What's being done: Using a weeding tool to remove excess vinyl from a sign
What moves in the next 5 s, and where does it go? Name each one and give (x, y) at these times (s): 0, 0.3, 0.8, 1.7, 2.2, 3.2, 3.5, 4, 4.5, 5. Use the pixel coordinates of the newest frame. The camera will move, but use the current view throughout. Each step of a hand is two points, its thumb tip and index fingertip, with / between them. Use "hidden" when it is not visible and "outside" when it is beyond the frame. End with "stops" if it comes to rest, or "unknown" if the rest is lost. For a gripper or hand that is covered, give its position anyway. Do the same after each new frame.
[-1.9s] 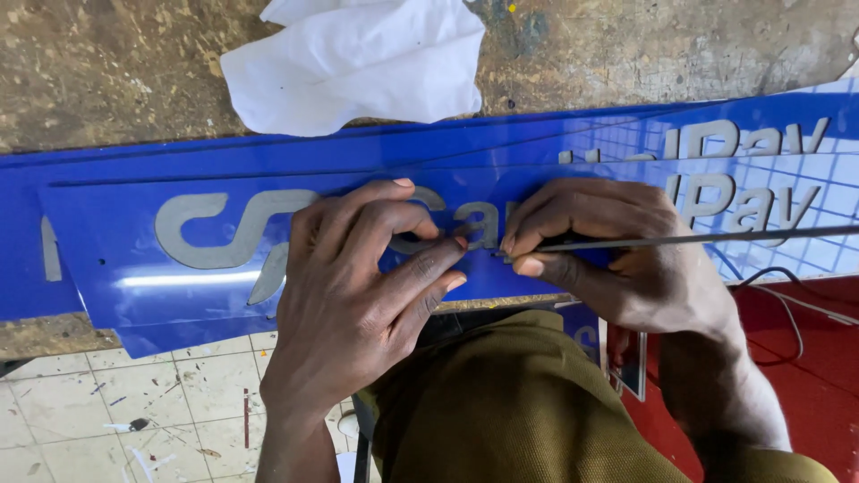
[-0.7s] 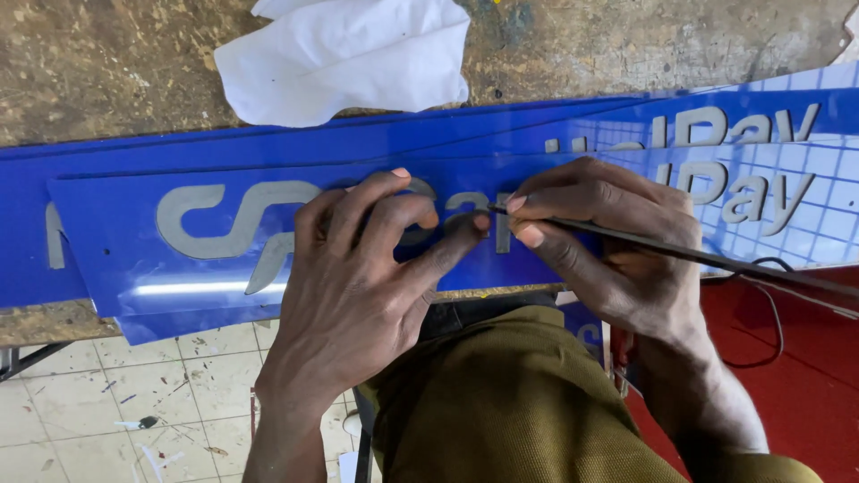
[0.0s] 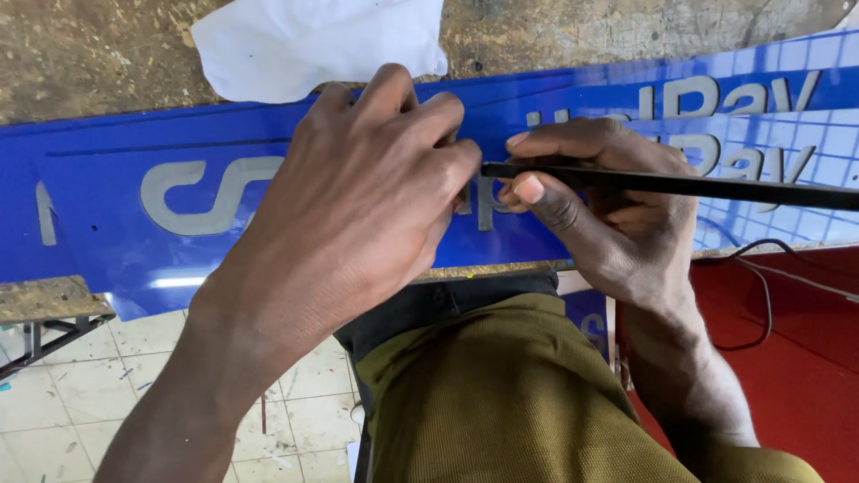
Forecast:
long thin black metal blade tool: (678, 185) (683, 185) (704, 161) (707, 156) (703, 152) (711, 157) (702, 155) (687, 159) (685, 175) (685, 177)
left hand: (455, 185)/(456, 161) (445, 176)/(435, 189) (481, 181)/(472, 190) (483, 177)/(481, 180) (463, 193)/(447, 211) (422, 195)/(431, 205) (406, 215)/(438, 215) (416, 203)/(471, 201) (443, 197)/(442, 196) (437, 200)/(425, 201)
right hand: (517, 178)/(520, 144) (524, 178)/(528, 144) (596, 155)/(598, 116) (609, 151)/(605, 112) (609, 149)/(606, 114) (594, 149)/(590, 115) (587, 146)/(587, 120) (586, 146)/(594, 130) (552, 164)/(550, 139) (550, 161)/(548, 136)

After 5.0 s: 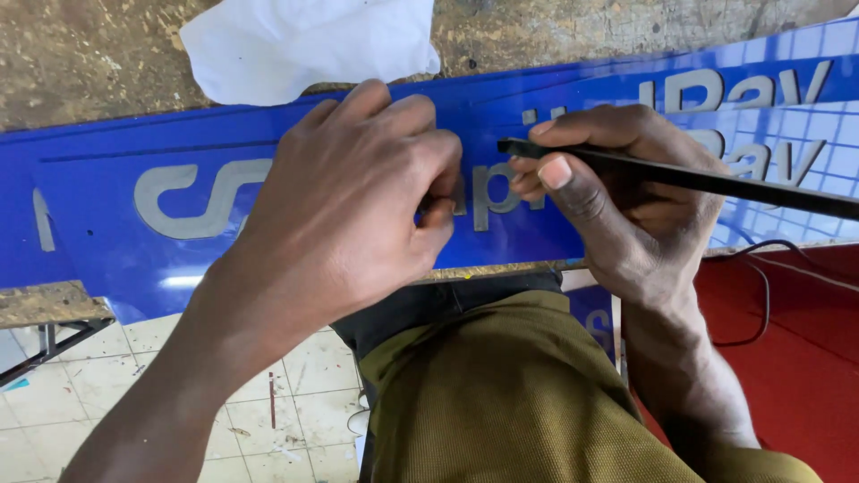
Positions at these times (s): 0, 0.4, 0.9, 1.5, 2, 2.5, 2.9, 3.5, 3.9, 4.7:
long thin black metal blade tool: (687, 178) (695, 177) (696, 177) (692, 173) (705, 260) (677, 252) (686, 239) (690, 233) stops
left hand: (434, 201)/(421, 203) (441, 200)/(425, 206) (456, 205)/(429, 178) (448, 209)/(428, 177) (445, 183)/(442, 198) (466, 210)/(457, 211) (466, 200)/(456, 206) (454, 200)/(449, 208) (454, 207)/(448, 211) (452, 185)/(441, 209)
right hand: (546, 162)/(545, 136) (551, 161)/(552, 135) (548, 158)/(551, 132) (552, 154)/(549, 128) (552, 220)/(539, 199) (522, 216)/(512, 201) (532, 204)/(521, 180) (540, 201)/(539, 171) (545, 206)/(545, 172) (549, 207)/(554, 167)

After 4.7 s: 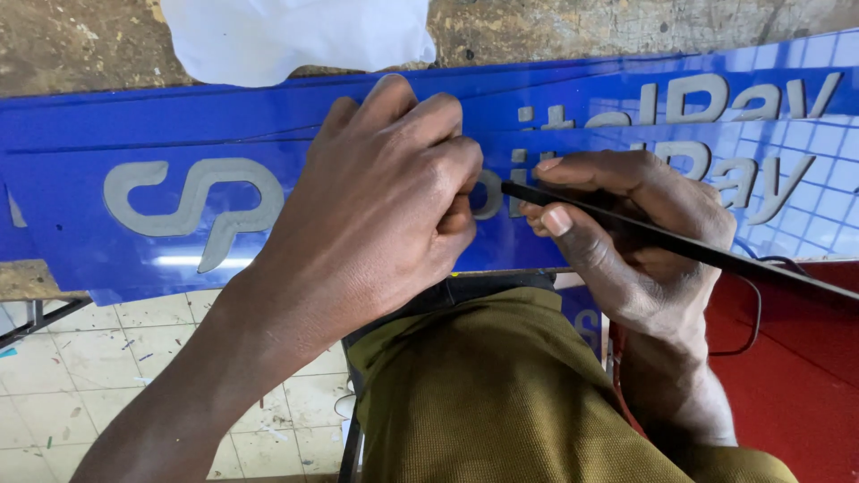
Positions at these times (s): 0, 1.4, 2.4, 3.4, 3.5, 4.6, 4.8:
long thin black metal blade tool: (689, 247) (705, 255) (750, 218) (726, 245) (723, 238) (733, 252) (731, 251)
left hand: (446, 182)/(433, 208) (469, 189)/(459, 201) (396, 223)/(430, 191) (458, 248)/(456, 205) (462, 241)/(461, 206) (435, 202)/(456, 216) (456, 183)/(447, 191)
right hand: (543, 213)/(551, 171) (548, 212)/(554, 170) (605, 192)/(630, 111) (580, 195)/(570, 181) (579, 195)/(569, 181) (584, 201)/(576, 180) (583, 202)/(574, 179)

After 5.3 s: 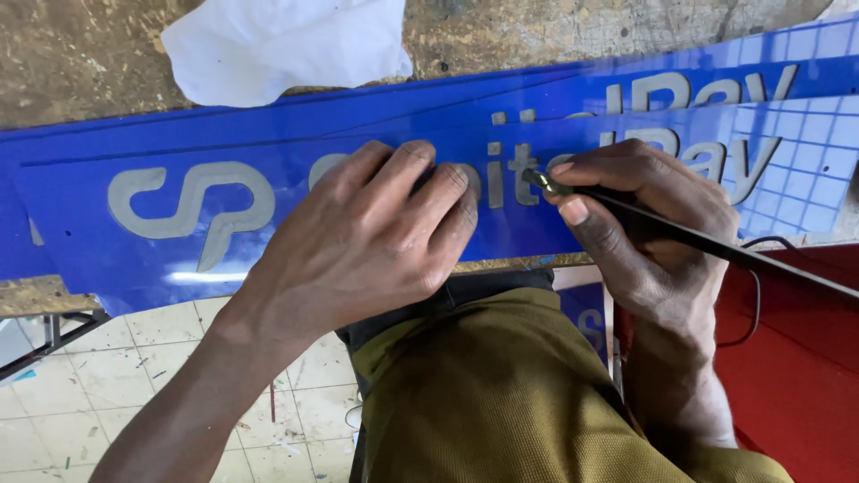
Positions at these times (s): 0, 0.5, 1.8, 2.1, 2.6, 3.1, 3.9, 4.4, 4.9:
long thin black metal blade tool: (698, 240) (709, 244) (719, 244) (718, 237) (713, 253) (589, 283) (596, 266) (596, 283) (586, 293)
left hand: (443, 185)/(451, 186) (435, 178)/(449, 177) (496, 197)/(491, 128) (497, 195)/(487, 143) (474, 163)/(480, 140) (467, 163)/(474, 133) (468, 172)/(473, 137) (476, 169)/(474, 137) (471, 166)/(475, 123)
right hand: (561, 198)/(554, 178) (563, 200)/(557, 180) (566, 197)/(560, 177) (562, 192)/(555, 175) (551, 180)/(547, 165) (505, 202)/(504, 168) (516, 179)/(509, 179) (529, 189)/(522, 185) (505, 198)/(505, 195)

